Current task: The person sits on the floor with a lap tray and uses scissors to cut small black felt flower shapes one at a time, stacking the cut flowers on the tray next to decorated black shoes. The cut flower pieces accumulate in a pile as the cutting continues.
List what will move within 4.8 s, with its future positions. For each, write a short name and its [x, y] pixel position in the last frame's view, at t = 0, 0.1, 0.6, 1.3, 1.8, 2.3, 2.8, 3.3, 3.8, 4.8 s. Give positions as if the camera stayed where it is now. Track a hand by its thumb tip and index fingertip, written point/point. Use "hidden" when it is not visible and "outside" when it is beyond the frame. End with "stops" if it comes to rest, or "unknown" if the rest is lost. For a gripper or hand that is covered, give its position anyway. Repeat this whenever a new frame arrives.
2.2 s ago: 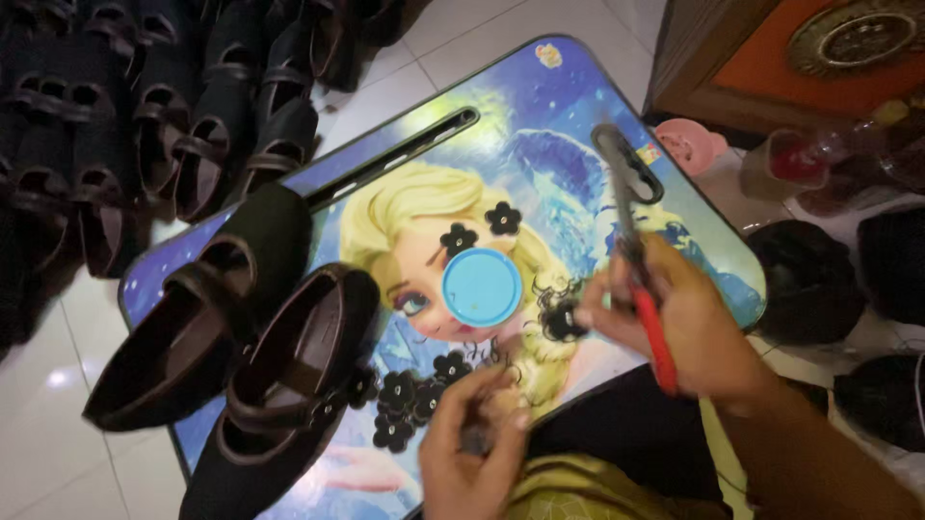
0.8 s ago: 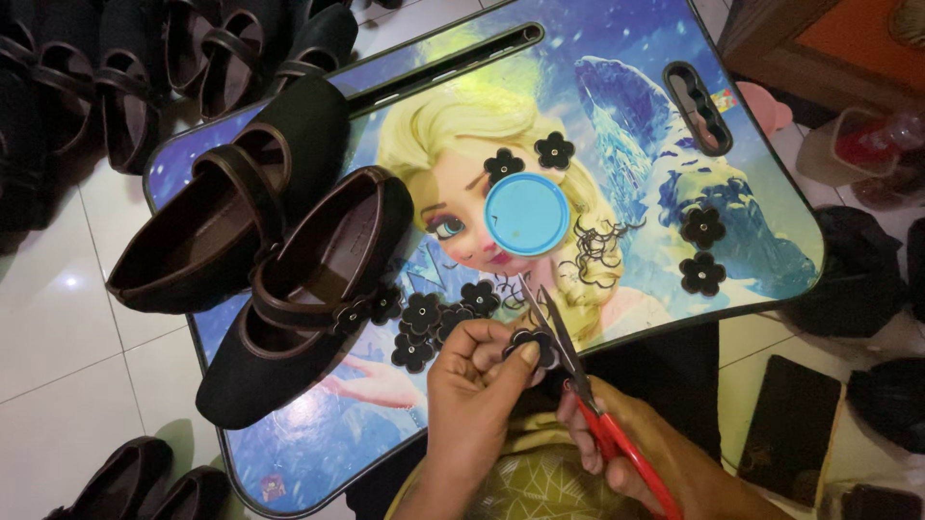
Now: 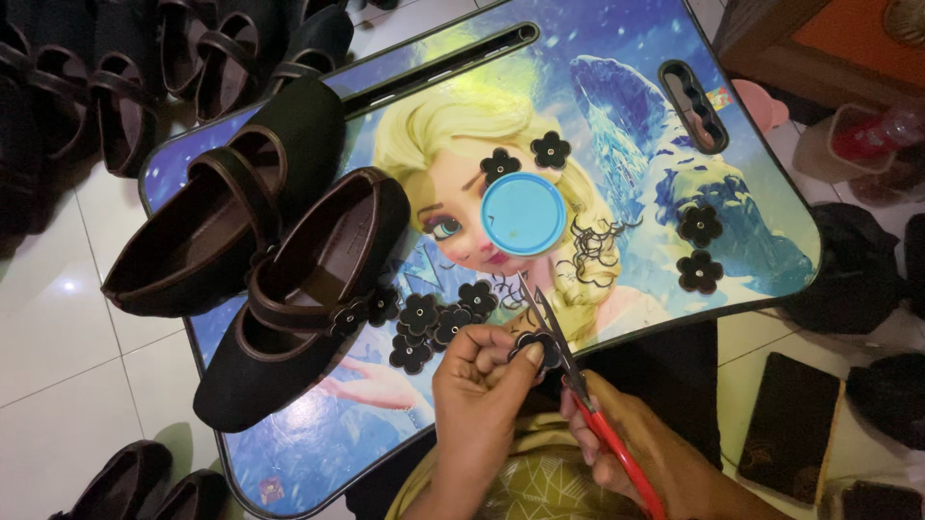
black felt flower: [536, 351] [537, 351] [542, 345] [537, 345] [524, 346] [513, 346] [520, 348] [523, 348] [524, 348] [516, 344]
left hand: [532, 351]/[513, 342] [534, 351]/[515, 342] [541, 347]/[526, 331] [536, 350]/[521, 331] [525, 350]/[511, 320] [517, 348]/[497, 313] [524, 352]/[504, 315] [525, 353]/[505, 318] [528, 352]/[509, 316] [516, 348]/[487, 309]
right hand: [584, 468]/[558, 419] [586, 471]/[559, 417] [594, 459]/[556, 404] [597, 455]/[545, 387] [594, 465]/[574, 417] [590, 474]/[585, 433] [582, 468]/[563, 412] [593, 472]/[570, 411] [597, 463]/[584, 379] [596, 474]/[595, 432]

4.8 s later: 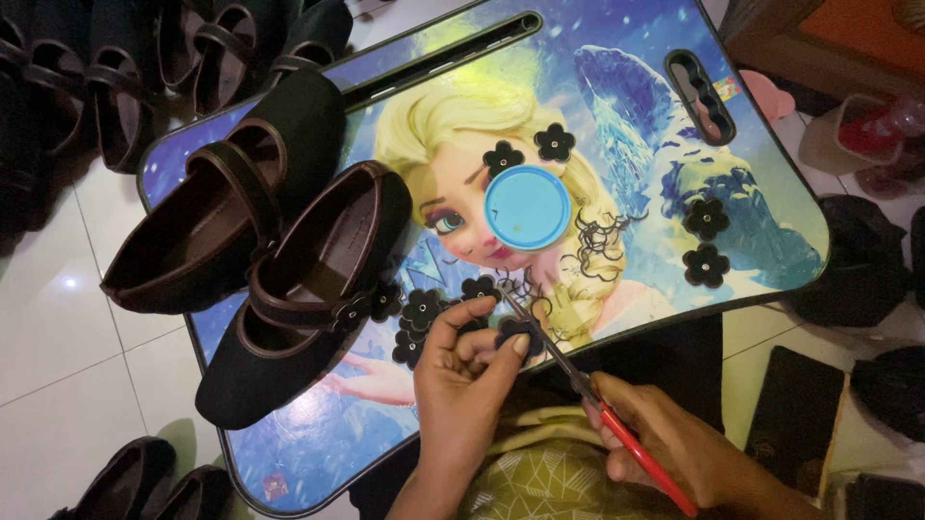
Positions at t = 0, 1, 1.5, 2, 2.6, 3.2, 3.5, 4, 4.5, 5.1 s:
black felt flower: [519, 339] [525, 343] [538, 349] [540, 353] [538, 353] [524, 347] [520, 347] [509, 344] [526, 345] [532, 347]
left hand: [519, 344]/[490, 305] [522, 347]/[506, 311] [536, 351]/[531, 318] [539, 352]/[534, 324] [534, 352]/[530, 322] [524, 350]/[514, 321] [520, 349]/[508, 319] [509, 344]/[488, 306] [526, 355]/[507, 318] [533, 357]/[515, 321]
right hand: [601, 469]/[598, 427] [590, 468]/[570, 402] [603, 466]/[574, 414] [600, 464]/[582, 418] [605, 467]/[585, 418] [600, 469]/[601, 432] [601, 476]/[600, 434] [600, 483]/[599, 428] [593, 469]/[572, 410] [593, 463]/[573, 418]

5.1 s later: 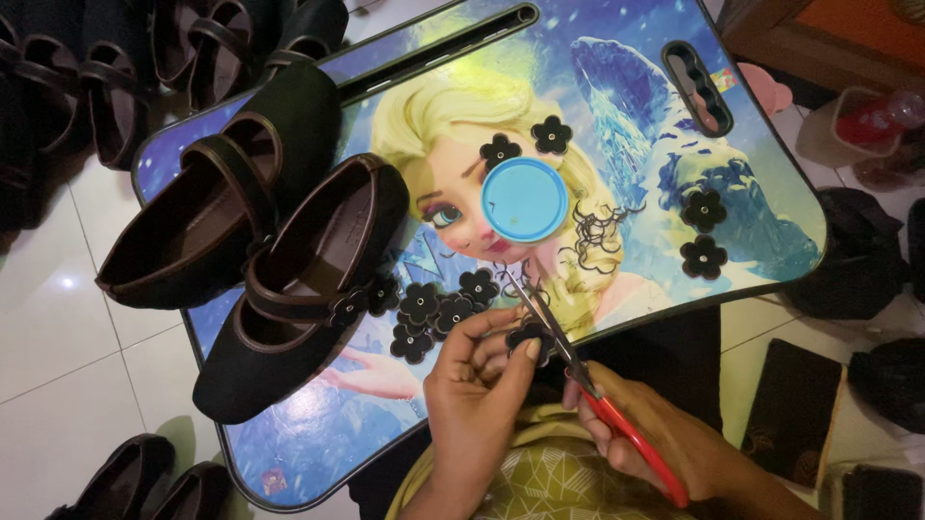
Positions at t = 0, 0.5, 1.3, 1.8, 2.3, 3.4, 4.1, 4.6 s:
left hand: [531, 351]/[513, 315] [529, 350]/[512, 313] [522, 345]/[499, 306] [520, 343]/[494, 305] [526, 348]/[512, 312] [539, 354]/[526, 333] [549, 351]/[535, 328] [537, 352]/[523, 320]
right hand: [591, 455]/[571, 411] [585, 447]/[571, 400] [601, 470]/[593, 413] [597, 468]/[605, 411] [603, 462]/[575, 407] [619, 453]/[588, 422] [610, 450]/[578, 407] [598, 462]/[571, 408]

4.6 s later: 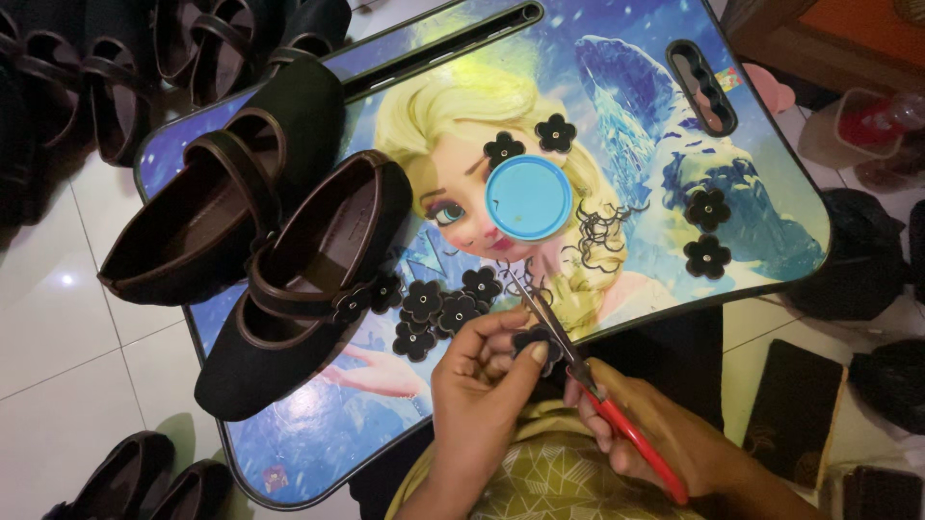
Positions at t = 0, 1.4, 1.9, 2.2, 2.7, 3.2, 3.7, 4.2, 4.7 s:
black felt flower: [538, 348] [541, 351] [528, 351] [523, 349] [516, 345] [527, 352] [529, 353] [523, 351] [519, 346]
left hand: [539, 351]/[525, 319] [542, 355]/[524, 314] [534, 355]/[516, 310] [528, 355]/[504, 314] [524, 347]/[493, 299] [540, 355]/[506, 302] [539, 358]/[499, 300] [531, 357]/[491, 296] [525, 352]/[486, 295]
right hand: [600, 462]/[573, 408] [608, 463]/[586, 413] [605, 469]/[608, 426] [603, 469]/[616, 427] [616, 477]/[600, 427] [614, 471]/[582, 405] [619, 468]/[597, 415] [622, 466]/[606, 421] [622, 476]/[606, 419]

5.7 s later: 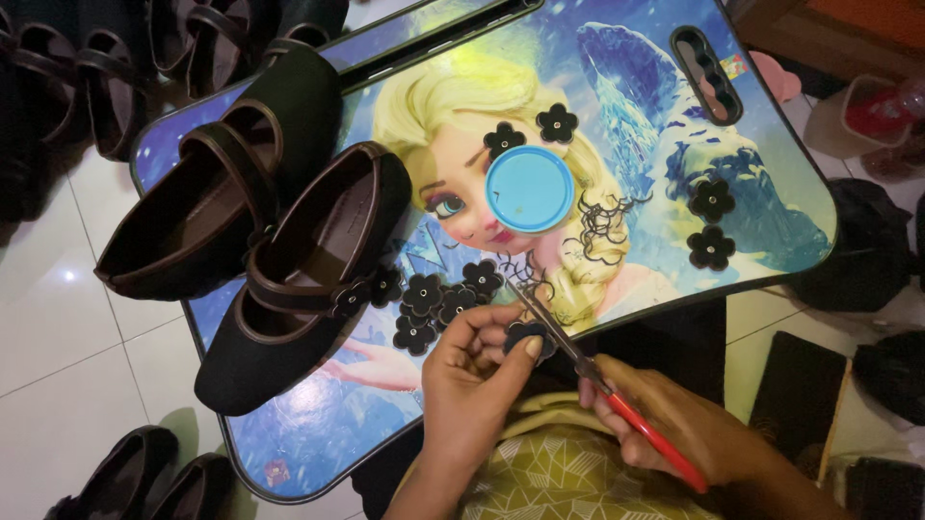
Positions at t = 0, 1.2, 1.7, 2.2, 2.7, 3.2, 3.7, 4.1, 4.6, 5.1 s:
left hand: [533, 345]/[519, 312] [537, 351]/[517, 311] [539, 351]/[514, 307] [534, 349]/[513, 310] [535, 350]/[510, 308] [532, 348]/[509, 311] [527, 349]/[502, 310] [521, 349]/[498, 311] [515, 349]/[496, 316] [518, 348]/[507, 320]
right hand: [608, 454]/[585, 363] [605, 455]/[586, 400] [612, 451]/[597, 405] [613, 461]/[593, 402] [617, 459]/[604, 408] [619, 456]/[612, 416] [616, 467]/[608, 406] [618, 472]/[605, 385] [622, 468]/[615, 417] [624, 460]/[588, 407]

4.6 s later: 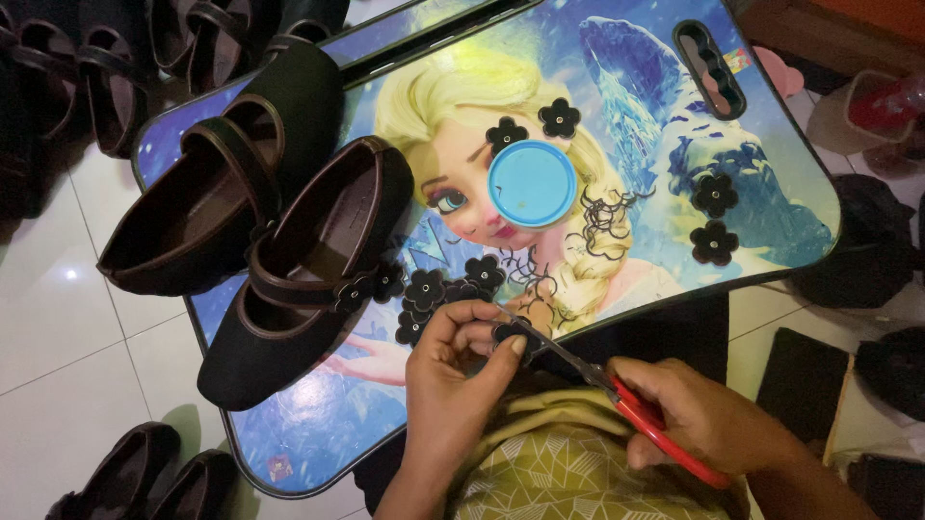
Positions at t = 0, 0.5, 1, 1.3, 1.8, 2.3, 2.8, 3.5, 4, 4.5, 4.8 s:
black felt flower: [515, 341] [521, 339] [538, 346] [543, 350] stops
left hand: [518, 345]/[498, 313] [521, 344]/[509, 316] [538, 349]/[525, 319] [546, 350]/[534, 328] [545, 347]/[534, 328] [542, 348]/[532, 329] [536, 342]/[532, 339] [539, 340]/[536, 335] [540, 340]/[537, 335] [540, 338]/[537, 333] [538, 339]/[537, 327]
right hand: [625, 464]/[617, 413] [627, 456]/[590, 404] [617, 455]/[579, 401] [617, 451]/[583, 392] [608, 454]/[587, 401] [613, 464]/[586, 401] [603, 459]/[578, 404] [616, 451]/[581, 406] [606, 458]/[580, 406] [614, 451]/[590, 406] [623, 454]/[589, 404]

